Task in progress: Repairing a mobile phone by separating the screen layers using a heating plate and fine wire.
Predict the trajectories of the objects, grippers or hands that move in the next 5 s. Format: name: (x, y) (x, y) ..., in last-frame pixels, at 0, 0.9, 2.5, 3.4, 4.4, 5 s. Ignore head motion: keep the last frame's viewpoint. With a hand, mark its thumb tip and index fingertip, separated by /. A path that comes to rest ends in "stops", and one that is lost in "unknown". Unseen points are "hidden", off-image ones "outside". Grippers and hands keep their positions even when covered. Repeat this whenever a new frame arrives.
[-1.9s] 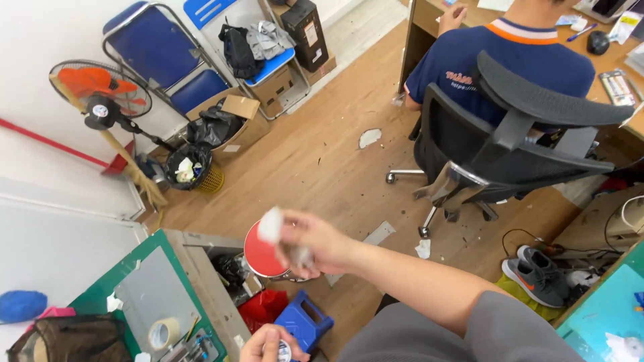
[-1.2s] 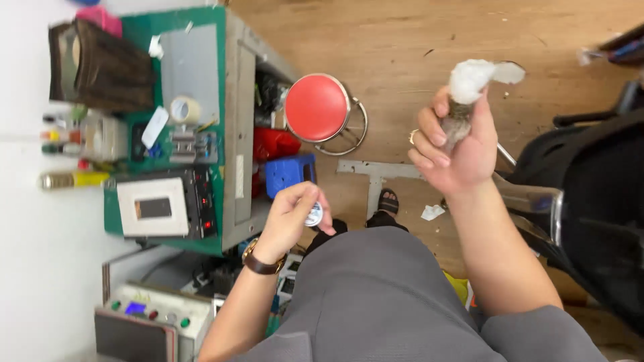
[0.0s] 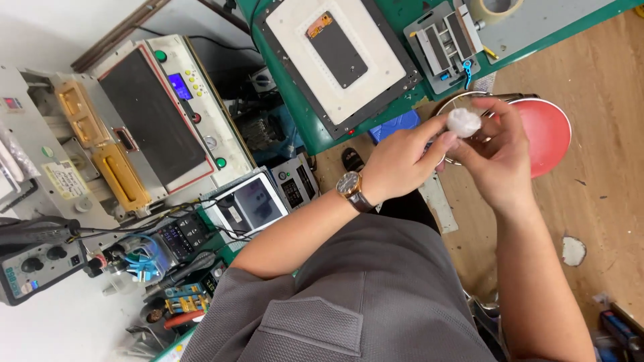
white cotton wad with a dirty end: (465, 124) outside hidden hidden hidden hidden
left hand: (450, 139)/(458, 116) outside (333, 159)/(339, 164) (331, 130)/(331, 127) (360, 148)/(355, 140) (359, 159)/(352, 146)
right hand: (448, 139)/(473, 107) outside outside (352, 134)/(352, 125) (392, 136)/(379, 132) (407, 122)/(398, 113)

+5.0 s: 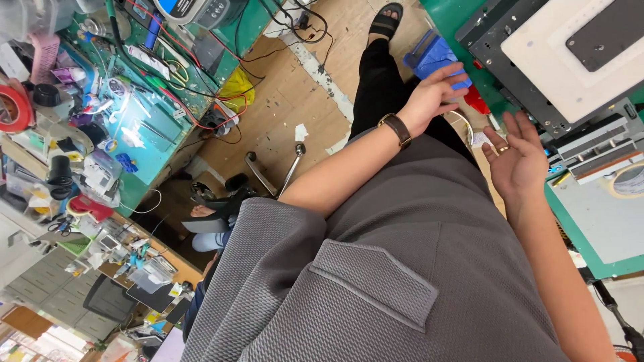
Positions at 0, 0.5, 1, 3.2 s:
cracked phone screen: (607, 35) (607, 35) (607, 35) outside
left hand: (452, 89)/(463, 64) (435, 82)/(448, 69) (439, 79)/(455, 66) outside
right hand: (513, 135)/(517, 114) (520, 133)/(527, 121) (550, 146)/(551, 125) outside

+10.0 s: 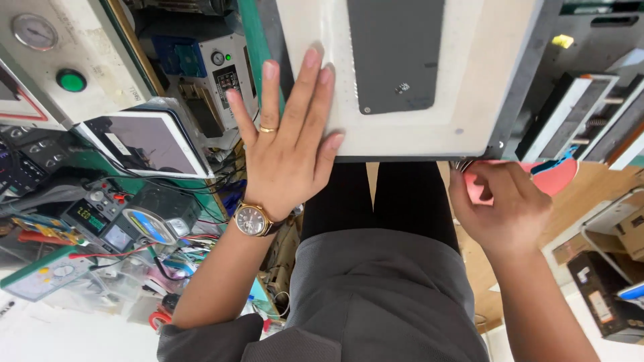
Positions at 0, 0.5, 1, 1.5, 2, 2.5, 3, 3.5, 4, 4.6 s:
cracked phone screen: (395, 48) (395, 48) (395, 48) (395, 48) (390, 2) (375, 4) (403, 17) (321, 37) (312, 59) (394, 102)
translucent plastic sheet: (448, 65) (448, 65) (448, 65) (448, 65) outside outside outside outside outside outside
left hand: (346, 134)/(329, 70) (338, 150)/(307, 85) (318, 119)/(277, 45) (308, 118)/(256, 28) (300, 81)/outside (311, 65)/outside (343, 87)/(329, 14) (313, 80)/outside (262, 78)/(242, 25) (323, 122)/(334, 71)
right hand: (472, 164)/(476, 181) (503, 185)/(498, 180) (506, 80)/(560, 4) (499, 30)/outside outside (437, 1)/outside (462, 8)/outside (370, 56)/(331, 39) (455, 4)/outside (440, 14)/outside

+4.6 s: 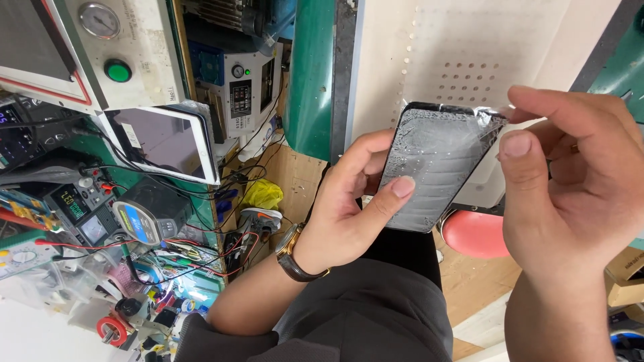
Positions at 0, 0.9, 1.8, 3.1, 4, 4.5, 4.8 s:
cracked phone screen: (435, 166) (445, 175) (445, 167) (440, 172) (429, 196) (421, 223) (420, 294)
left hand: (407, 184)/(412, 143) (423, 185)/(423, 162) (419, 172)/(415, 164) (423, 177)/(419, 166) (423, 188)/(418, 197) (421, 218)/(394, 233) (406, 288)/(456, 303)
right hand: (515, 130)/(523, 97) (513, 134)/(516, 128) (496, 158)/(494, 158) (491, 130)/(502, 139) (455, 159)/(472, 146) (539, 206)/(534, 204) (504, 337)/(498, 333)

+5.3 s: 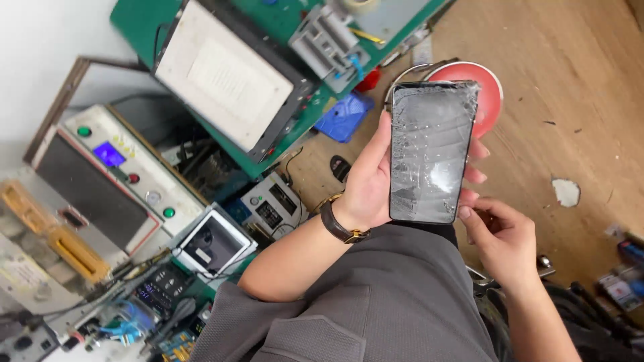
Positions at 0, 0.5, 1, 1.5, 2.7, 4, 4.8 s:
cracked phone screen: (431, 153) outside outside hidden hidden hidden hidden
left hand: (387, 113)/(476, 125) outside outside unknown
right hand: (464, 209)/(462, 212) outside outside outside unknown

